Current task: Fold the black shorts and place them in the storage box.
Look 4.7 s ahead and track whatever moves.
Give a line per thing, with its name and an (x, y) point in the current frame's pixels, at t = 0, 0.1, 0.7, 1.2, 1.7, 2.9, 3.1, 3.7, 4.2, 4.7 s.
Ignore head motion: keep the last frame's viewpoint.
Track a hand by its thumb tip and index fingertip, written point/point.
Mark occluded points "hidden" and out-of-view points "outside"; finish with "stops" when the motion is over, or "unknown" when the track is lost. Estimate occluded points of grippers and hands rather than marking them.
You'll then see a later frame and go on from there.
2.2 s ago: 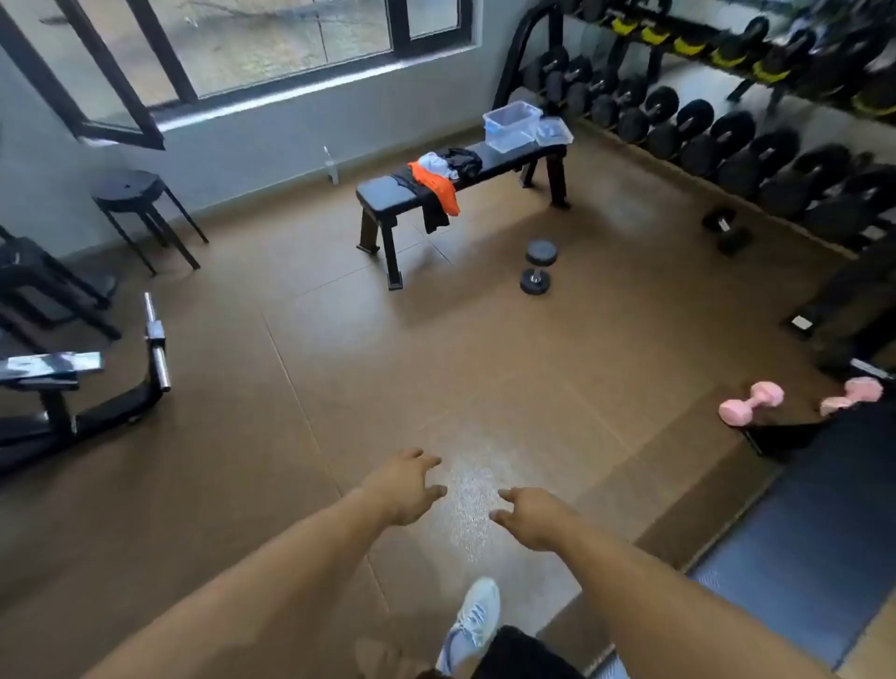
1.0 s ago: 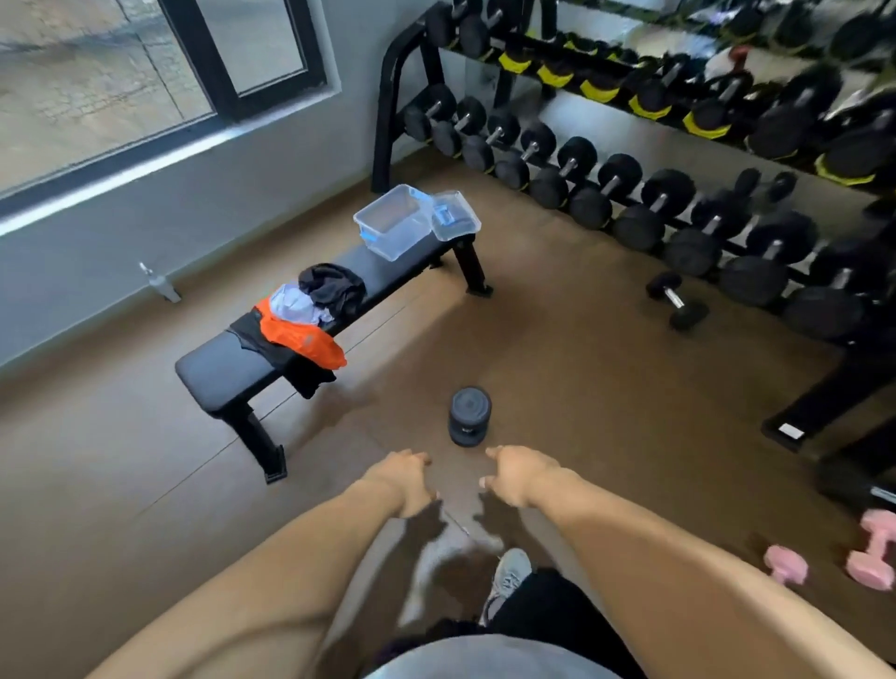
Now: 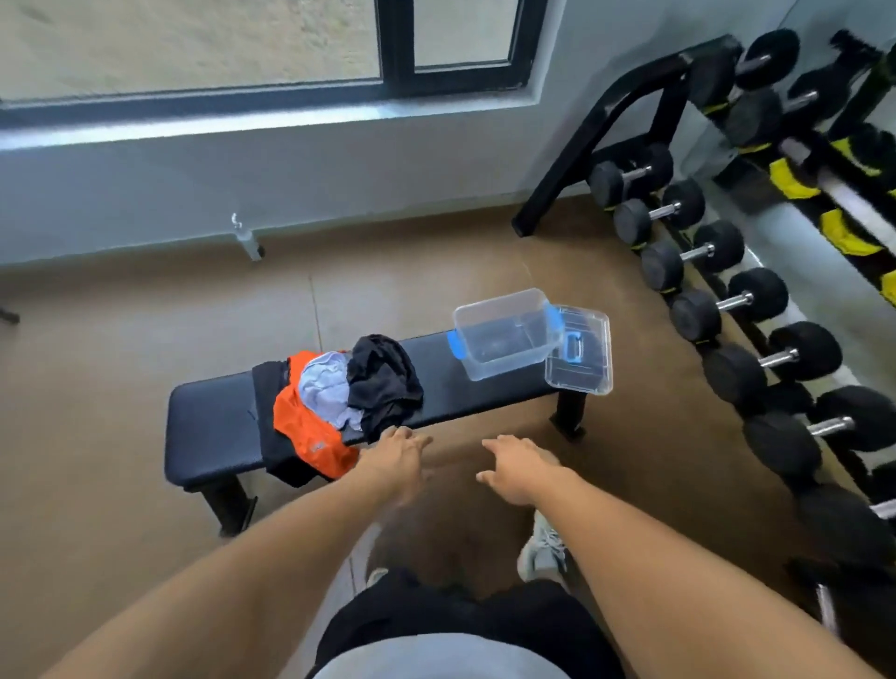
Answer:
black mesh shorts: (382, 381) (382, 381) (382, 381) (382, 381) (383, 387) (386, 418) (385, 419) (381, 416) (397, 422) (390, 417)
left hand: (432, 470)/(428, 432) (431, 441)/(424, 411) (394, 416)/(377, 389) (362, 381)/(357, 365) (360, 390)/(350, 376) (341, 393)/(352, 386) (352, 389)/(359, 386) (321, 389)/(328, 389) (395, 416)/(379, 385) (351, 397)/(355, 393)
right hand: (480, 471)/(484, 436) (472, 438)/(474, 408) (418, 388)/(413, 369) (370, 394)/(367, 364) (365, 415)/(361, 379) (391, 369)/(390, 381) (380, 385)/(381, 385) (395, 361)/(393, 368) (394, 382)/(386, 390) (413, 373)/(415, 340)

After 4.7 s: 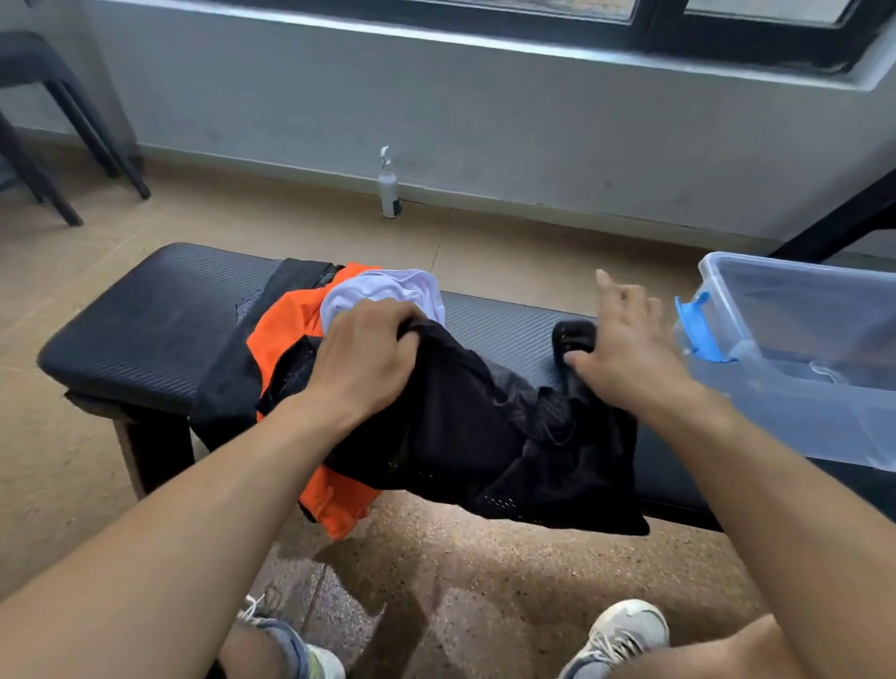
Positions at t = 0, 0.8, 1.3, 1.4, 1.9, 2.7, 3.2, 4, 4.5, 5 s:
black mesh shorts: (476, 427) (499, 427) (476, 415) (478, 413) (474, 398) (496, 427) (535, 428) (505, 450) (475, 424) (470, 416)
left hand: (412, 330)/(425, 333) (449, 400)/(432, 355) (378, 306)/(368, 302) (377, 313)/(369, 296) (349, 299)/(363, 287) (443, 397)/(444, 372) (476, 440)/(439, 408) (485, 344)/(492, 345) (351, 295)/(363, 290) (340, 293)/(331, 267)
right hand: (565, 352)/(596, 282) (553, 290)/(545, 284) (525, 343)/(542, 327) (544, 313)/(549, 310) (606, 275)/(602, 292) (525, 302)/(542, 303) (593, 277)/(614, 276) (472, 370)/(506, 321) (504, 370)/(511, 358) (502, 344)/(501, 345)

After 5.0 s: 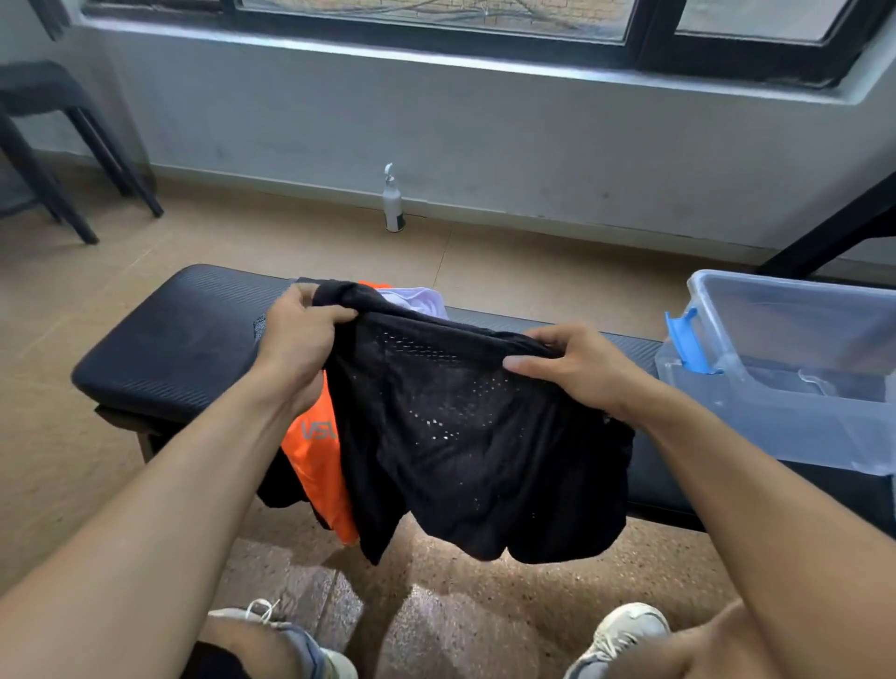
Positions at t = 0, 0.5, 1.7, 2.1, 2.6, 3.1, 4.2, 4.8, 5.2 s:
black mesh shorts: (476, 427) (465, 421) (466, 423) (478, 425) (494, 430) (481, 441) (451, 442) (483, 463) (480, 462)
left hand: (355, 315)/(347, 292) (349, 279)/(349, 279) (351, 297)/(351, 292) (362, 301)/(357, 296) (446, 296)/(430, 283) (475, 342)/(454, 313) (444, 315)/(428, 298) (488, 356)/(491, 336) (475, 362)/(469, 329)
right hand: (505, 360)/(504, 361) (519, 330)/(522, 335) (547, 358)/(531, 353) (535, 351)/(539, 359) (553, 287)/(548, 292) (482, 353)/(480, 323) (489, 370)/(509, 352) (478, 400)/(519, 341) (473, 414)/(496, 344)

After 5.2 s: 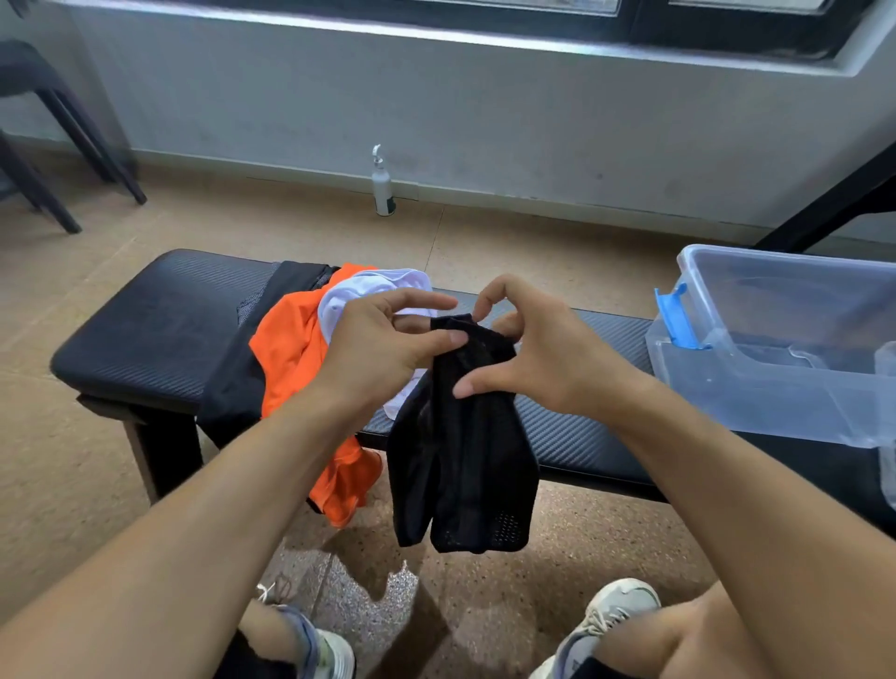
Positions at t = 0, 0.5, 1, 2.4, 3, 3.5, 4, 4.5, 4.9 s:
black mesh shorts: (465, 441) (437, 425) (459, 432) (477, 391) (443, 442) (440, 433) (460, 407) (469, 430) (452, 436)
left hand: (459, 341)/(452, 307) (353, 293)/(343, 268) (335, 292)/(326, 268) (400, 291)/(389, 291) (444, 323)/(438, 323) (453, 330)/(440, 308) (420, 313)/(434, 297) (478, 357)/(461, 321) (470, 340)/(457, 341)
right hand: (456, 392)/(480, 321) (504, 418)/(481, 326) (541, 363)/(528, 284) (550, 284)/(569, 294) (453, 317)/(462, 319) (465, 334)/(443, 314) (515, 344)/(558, 326) (486, 335)/(495, 323) (461, 390)/(463, 355)

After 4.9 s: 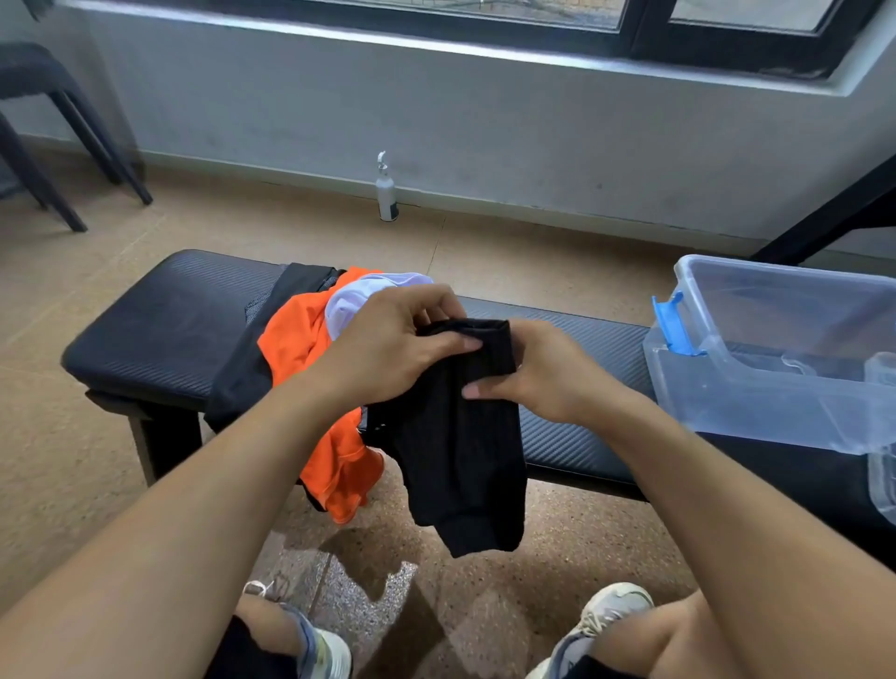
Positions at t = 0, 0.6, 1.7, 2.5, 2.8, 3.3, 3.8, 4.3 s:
black mesh shorts: (455, 434) (385, 387) (454, 384) (431, 359) (440, 366) (446, 371) (454, 363) (470, 382)
left hand: (474, 341)/(462, 342) (337, 240)/(319, 250) (301, 268)/(287, 265) (293, 293)/(279, 292) (293, 287)/(278, 281) (316, 303)/(305, 300) (338, 277)/(336, 275) (463, 299)/(466, 325)
right hand: (464, 390)/(467, 356) (477, 362)/(479, 351) (539, 360)/(560, 367) (589, 350)/(571, 354) (576, 436)/(575, 430) (567, 374)/(600, 377) (568, 302)/(580, 291) (465, 320)/(480, 303)

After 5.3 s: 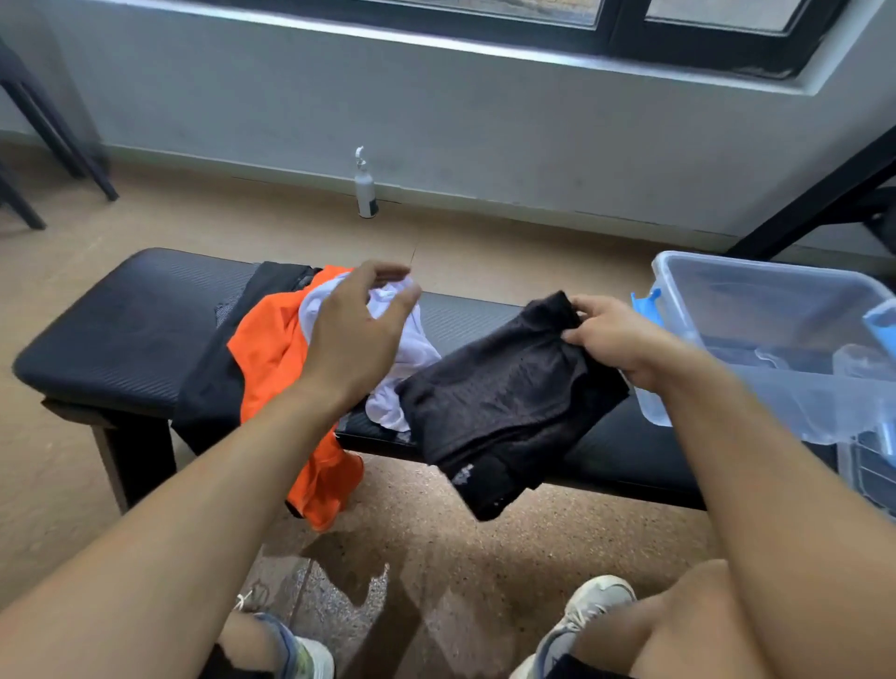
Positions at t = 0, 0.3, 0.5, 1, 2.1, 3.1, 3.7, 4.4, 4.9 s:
black mesh shorts: (504, 403) (533, 392) (522, 396) (513, 413) (504, 386) (525, 395) (538, 376) (487, 373) (515, 379)
left hand: (413, 286)/(413, 275) (475, 400)/(493, 376) (452, 367)/(464, 338) (467, 393)/(477, 368) (420, 388)/(454, 367) (469, 386)/(477, 359) (491, 330)/(471, 290) (476, 332)/(426, 293) (492, 366)/(494, 345)
right hand: (569, 341)/(539, 323) (584, 320)/(558, 298) (550, 327)/(517, 297) (539, 405)/(539, 387) (474, 439)/(486, 394) (518, 375)/(550, 343) (531, 350)/(533, 340) (503, 397)/(503, 330) (524, 362)/(532, 352)

